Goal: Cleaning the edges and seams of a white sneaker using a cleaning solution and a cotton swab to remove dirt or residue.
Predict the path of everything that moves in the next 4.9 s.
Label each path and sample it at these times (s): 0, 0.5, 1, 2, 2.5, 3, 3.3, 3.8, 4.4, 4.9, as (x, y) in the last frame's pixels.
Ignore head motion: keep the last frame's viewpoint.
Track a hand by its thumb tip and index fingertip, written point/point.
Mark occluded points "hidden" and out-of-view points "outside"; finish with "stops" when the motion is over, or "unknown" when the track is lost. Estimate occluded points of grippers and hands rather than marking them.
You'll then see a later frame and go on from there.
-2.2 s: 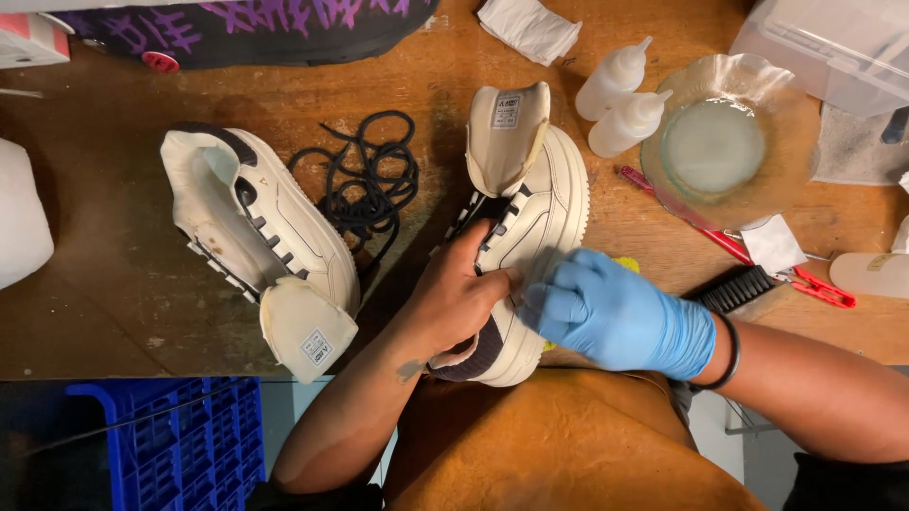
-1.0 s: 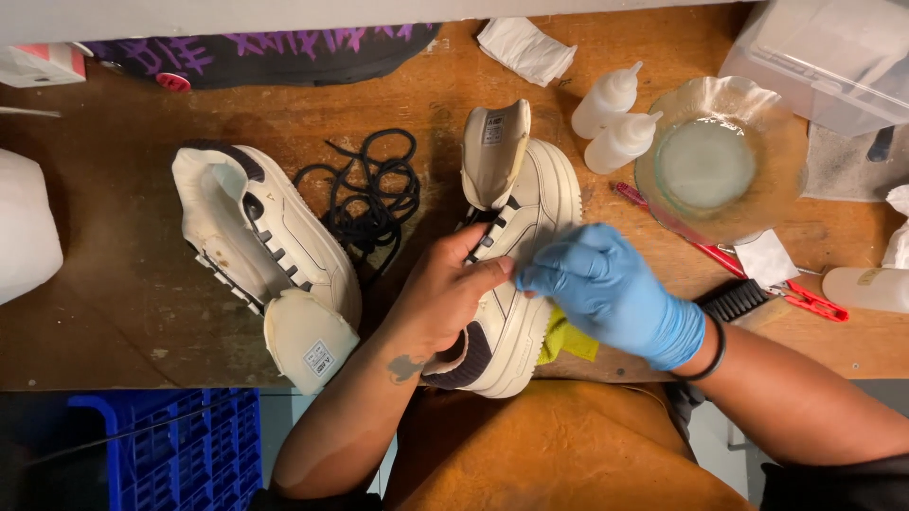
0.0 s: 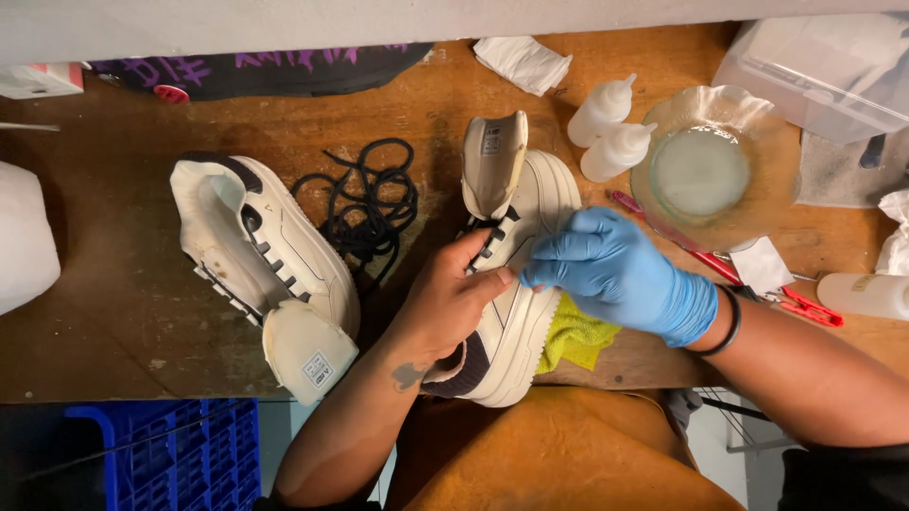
white sneaker with dark trim: (511, 278) (503, 276) (495, 279) (494, 287) (494, 291) (488, 285) (486, 281) (491, 283) (504, 275) (512, 278)
small white cotton swab: (531, 284) (625, 204) (708, 119) hidden hidden hidden hidden hidden hidden (554, 237)
translucent squeeze bottle: (599, 114) (599, 114) (599, 114) (599, 114) (599, 114) (625, 71) (617, 69) stops
left hand: (531, 275)/(537, 236) (497, 271)/(510, 232) (512, 259)/(509, 234) (518, 258)/(503, 246) (510, 258)/(509, 238) (502, 255)/(496, 227) (497, 255)/(454, 217) (479, 241)/(501, 221) (517, 256)/(517, 221) (522, 261)/(528, 224)
right hand: (547, 260)/(528, 279) (638, 188)/(621, 206) (714, 134)/(712, 102) (632, 72)/(619, 60) (636, 63)/(629, 55) (647, 48)/(646, 49) (655, 21)/(656, 25) (664, 27)/(670, 35) (690, 61)/(686, 58) (570, 229)/(557, 233)

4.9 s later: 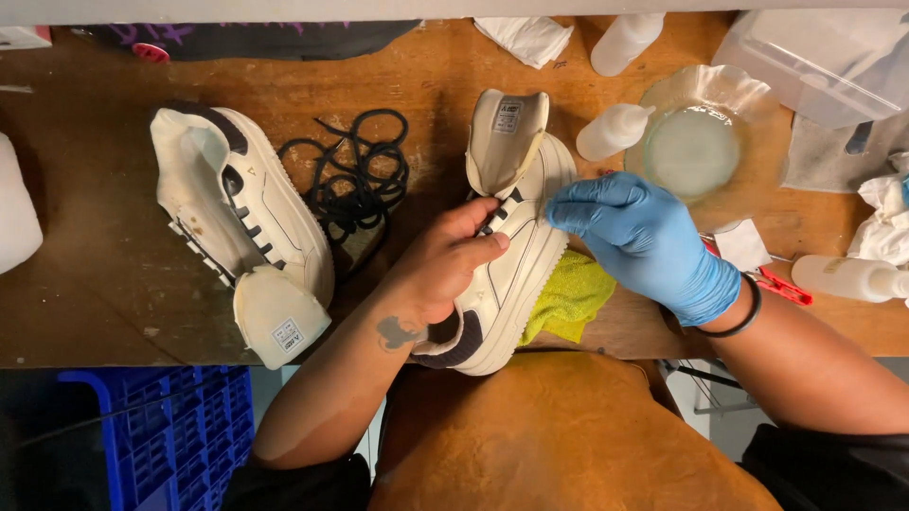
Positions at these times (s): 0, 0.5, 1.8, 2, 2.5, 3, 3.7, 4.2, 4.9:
small white cotton swab: (547, 217) hidden hidden (574, 191) hidden hidden hidden (559, 198) hidden
left hand: (514, 240)/(521, 203) (532, 228)/(530, 206) (533, 227)/(526, 199) (525, 229)/(521, 204) (527, 223)/(528, 201) (526, 223)/(529, 203) (522, 225)/(520, 202) (523, 229)/(527, 205) (512, 244)/(518, 220)
right hand: (563, 210)/(550, 214) (541, 241)/(521, 245) (557, 248)/(552, 247) (595, 175)/(577, 187) (548, 259)/(529, 267) (549, 270)/(529, 276) (567, 214)/(550, 220) (589, 190)/(564, 199) (571, 226)/(550, 234)

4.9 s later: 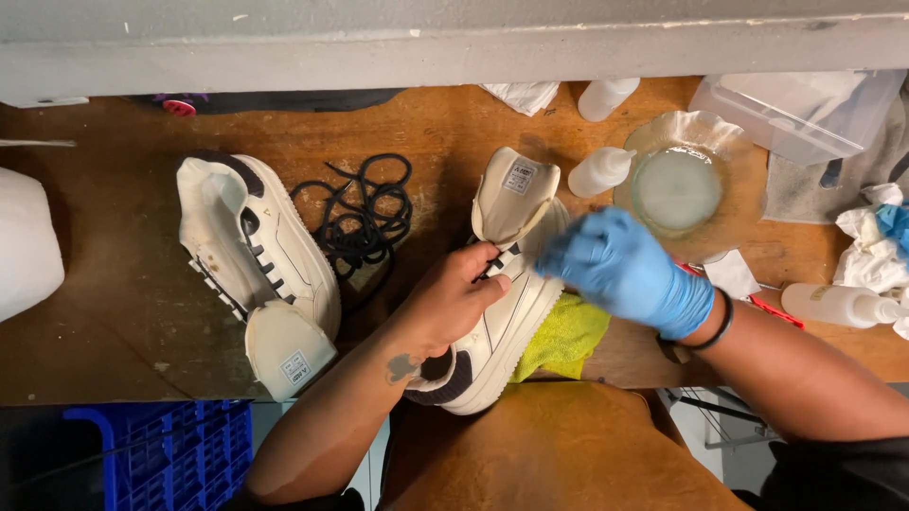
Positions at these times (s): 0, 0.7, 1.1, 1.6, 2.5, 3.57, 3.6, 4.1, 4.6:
white sneaker with dark trim: (500, 298) (499, 299) (501, 298) (498, 299) (485, 330) (486, 328) (486, 328) (475, 291) (471, 285)
left hand: (510, 276)/(516, 254) (514, 280)/(525, 258) (505, 279)/(515, 255) (502, 277)/(510, 254) (509, 313)/(524, 287) (503, 317)/(517, 304) (500, 318)/(518, 304) (478, 322)/(502, 304) (523, 273)/(489, 266)
right hand: (566, 259)/(546, 266) (572, 244)/(541, 257) (567, 264)/(533, 275) (573, 259)/(535, 272) (557, 297)/(540, 305) (578, 265)/(575, 266) (579, 269)/(579, 267) (595, 302)/(593, 313) (589, 290)/(591, 292)

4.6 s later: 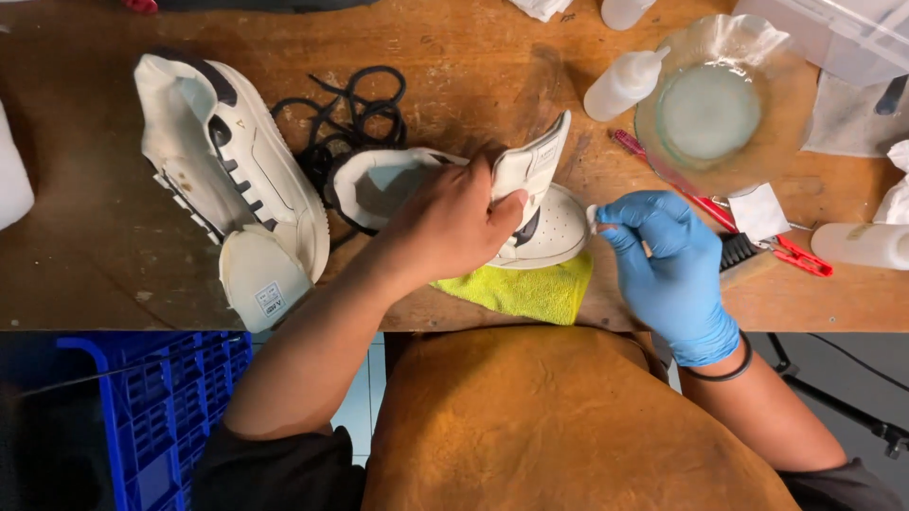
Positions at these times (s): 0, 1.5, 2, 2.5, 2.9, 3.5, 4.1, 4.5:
white sneaker with dark trim: (469, 210) (464, 173) (471, 173) (469, 170) (470, 171) (472, 184) (473, 197) (468, 204)
small white cotton swab: (594, 217) (512, 225) (555, 219) hidden hidden hidden hidden hidden
left hand: (527, 196)/(490, 190) (549, 136)/(548, 116) (549, 137)/(549, 117) (552, 136)/(551, 116) (551, 140)/(548, 117) (542, 169)/(522, 168) (531, 191)/(512, 184) (519, 206)/(510, 185)
right hand: (602, 219)/(603, 221) (513, 215)/(517, 220) (567, 208)/(567, 217) (555, 213)/(543, 222) (561, 210)/(545, 218) (703, 40)/(687, 38) (663, 50)/(652, 50) (656, 53)/(653, 45)

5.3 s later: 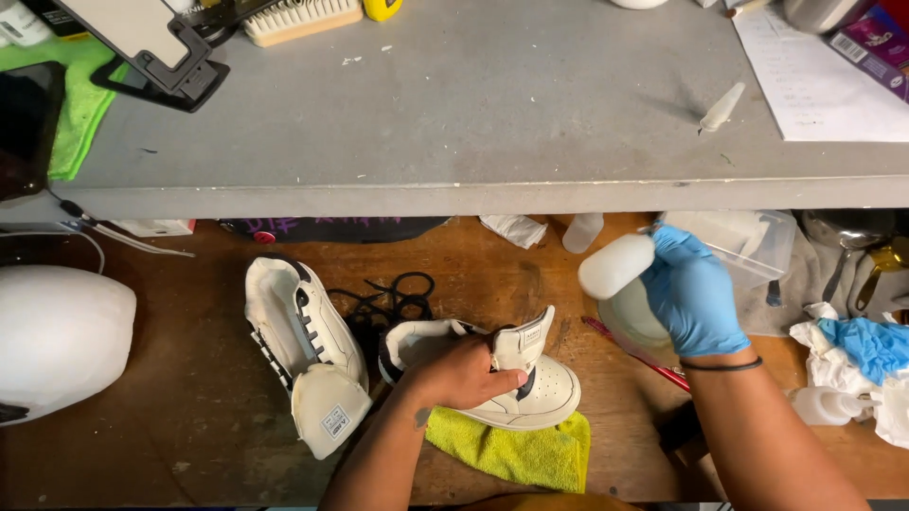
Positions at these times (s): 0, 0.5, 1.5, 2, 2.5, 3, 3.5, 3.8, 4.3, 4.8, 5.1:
white sneaker with dark trim: (483, 376) (482, 375) (484, 378) (478, 359) (480, 350) (479, 348) (479, 352) (478, 354) (490, 395) (496, 413) (489, 416)
small white cotton swab: hidden hidden hidden (574, 378) (558, 378) hidden hidden hidden (572, 384) (565, 391) (548, 419)
translucent squeeze bottle: (616, 265) (593, 289) (572, 266) stops
left hand: (523, 375)/(517, 356) (524, 377)/(521, 357) (541, 373)/(518, 356) (540, 347)/(517, 344) (537, 332)/(521, 325) (536, 330)/(524, 315) (537, 333)/(525, 320) (539, 334)/(525, 325) (524, 350)/(506, 336) (539, 416)/(504, 340) (530, 416)/(505, 346)
right hand: (658, 242)/(658, 228) (621, 243)/(620, 232) (592, 251)/(589, 246) (579, 379)/(579, 379) (569, 373)/(564, 375) (540, 378)/(526, 381) (559, 373)/(556, 382) (572, 371)/(564, 380) (575, 387)/(576, 385) (564, 391)/(565, 387) (558, 424)/(555, 421)

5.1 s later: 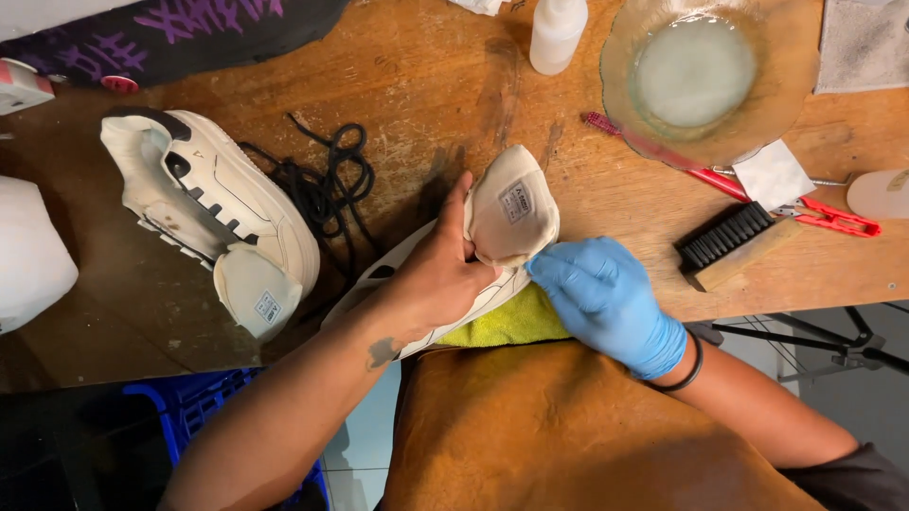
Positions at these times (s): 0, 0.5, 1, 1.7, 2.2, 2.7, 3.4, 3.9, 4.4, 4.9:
small white cotton swab: (527, 267) hidden hidden (525, 224) (522, 224) (533, 219) (519, 214) hidden hidden hidden
left hand: (502, 268)/(470, 180) (489, 253)/(462, 164) (486, 250)/(461, 155) (480, 245)/(473, 150) (490, 228)/(491, 162) (487, 220)/(487, 165) (489, 219)/(489, 162) (490, 228)/(488, 176) stops
right hand: (540, 270)/(536, 269) (537, 264)/(520, 259) (539, 247)/(507, 244) (572, 223)/(536, 229) (528, 225)/(519, 205) (547, 208)/(545, 185) (526, 218)/(526, 209) (523, 237)/(507, 248) (518, 248)/(502, 257) (528, 231)/(515, 237)

